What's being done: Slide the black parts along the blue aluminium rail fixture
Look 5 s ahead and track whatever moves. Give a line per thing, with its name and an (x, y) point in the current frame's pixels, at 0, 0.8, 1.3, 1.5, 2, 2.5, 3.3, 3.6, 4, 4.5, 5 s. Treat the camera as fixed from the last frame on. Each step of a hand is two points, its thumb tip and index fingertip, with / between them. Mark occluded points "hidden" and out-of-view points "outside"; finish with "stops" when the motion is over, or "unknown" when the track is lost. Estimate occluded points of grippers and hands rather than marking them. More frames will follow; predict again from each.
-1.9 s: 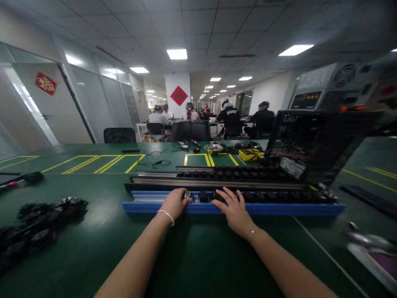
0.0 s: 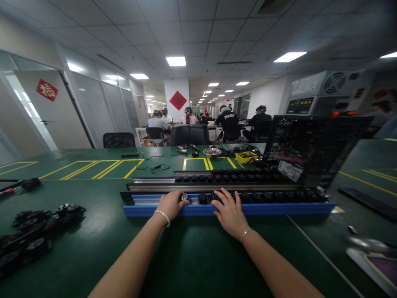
black plastic part with metal centre: (184, 198) (180, 199) (176, 198) (174, 199) (167, 198) (163, 198) (154, 199) (151, 200) (148, 200) (146, 200) (143, 200)
left hand: (186, 201)/(183, 195) (182, 201)/(180, 194) (175, 201)/(174, 195) (175, 200)/(173, 195) (169, 200)/(166, 194) (164, 201)/(163, 194) (157, 200)/(153, 194) (152, 200)/(149, 195) (150, 200)/(146, 195) (148, 200)/(144, 195) (145, 200)/(140, 195)

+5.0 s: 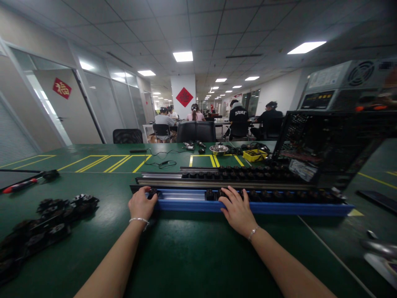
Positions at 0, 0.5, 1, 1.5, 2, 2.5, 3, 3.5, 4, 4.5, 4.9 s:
black plastic part with metal centre: (152, 194) (149, 194) (144, 194) (142, 194) (139, 194) (138, 194) (138, 194) (134, 194) (131, 194) (109, 204) (96, 209)
left hand: (154, 193)/(149, 189) (152, 193)/(147, 190) (148, 193)/(143, 190) (146, 193)/(142, 191) (144, 193)/(138, 191) (143, 193)/(138, 191) (142, 193)/(137, 190) (139, 193)/(135, 191) (136, 194)/(131, 192) (115, 202)/(108, 201) (102, 211)/(95, 207)

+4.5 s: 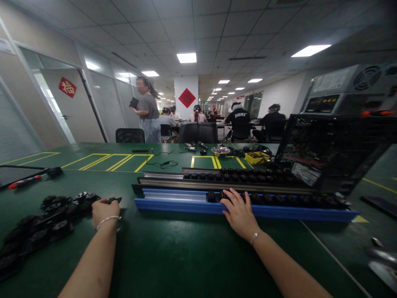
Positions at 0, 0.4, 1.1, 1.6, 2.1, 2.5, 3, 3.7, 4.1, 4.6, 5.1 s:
black plastic part with metal centre: (112, 202) (99, 207) (90, 210) stops
left hand: (117, 201)/(110, 200) (104, 210)/(98, 205) (167, 187)/(165, 182) (213, 200)/(207, 190) (211, 198)/(208, 192) (208, 198)/(207, 193) (211, 199)/(206, 193) (208, 198)/(204, 192) stops

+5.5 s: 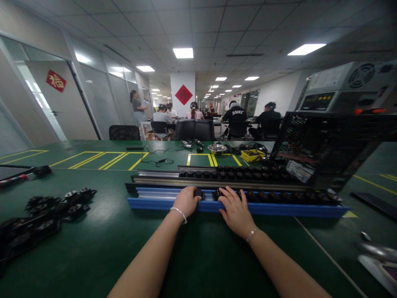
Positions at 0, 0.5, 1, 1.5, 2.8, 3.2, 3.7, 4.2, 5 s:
black plastic part with metal centre: (198, 194) (197, 194) (195, 194) (192, 194) (189, 194) (186, 193) (184, 194) (182, 193) (177, 194)
left hand: (199, 197)/(197, 190) (198, 197)/(196, 190) (196, 197)/(193, 190) (193, 197)/(190, 190) (189, 197)/(187, 191) (186, 197)/(185, 190) (183, 197)/(182, 190) (181, 197)/(181, 190) (176, 197)/(176, 189)

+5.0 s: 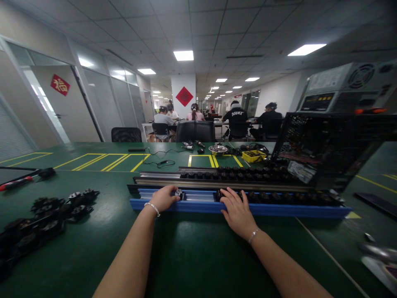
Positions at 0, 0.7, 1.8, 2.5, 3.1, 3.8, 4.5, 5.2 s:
black plastic part with metal centre: (179, 195) (176, 194) (172, 194) (170, 193) (168, 193) (164, 194) (161, 194) (159, 194)
left hand: (178, 197)/(177, 190) (175, 197)/(175, 190) (172, 198)/(172, 192) (173, 197)/(171, 191) (170, 196)/(169, 190) (167, 196)/(165, 190) (163, 195)/(161, 192) (162, 196)/(158, 193)

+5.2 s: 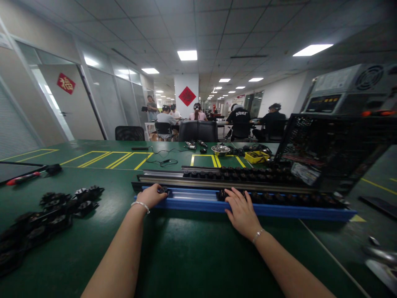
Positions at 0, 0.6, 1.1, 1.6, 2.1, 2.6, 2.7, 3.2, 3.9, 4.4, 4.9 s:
black plastic part with metal centre: (163, 192) (160, 191) (157, 191) (157, 190) (158, 190) (158, 190) (158, 190) (153, 190) (147, 190) (143, 190) (133, 192)
left hand: (166, 194)/(161, 191) (162, 193)/(159, 190) (160, 192)/(155, 190) (160, 192)/(155, 191) (161, 192)/(154, 190) (161, 192)/(154, 190) (161, 192)/(155, 190) (156, 192)/(149, 190) (148, 192)/(143, 190) (146, 191)/(140, 190) (138, 191)/(133, 190)

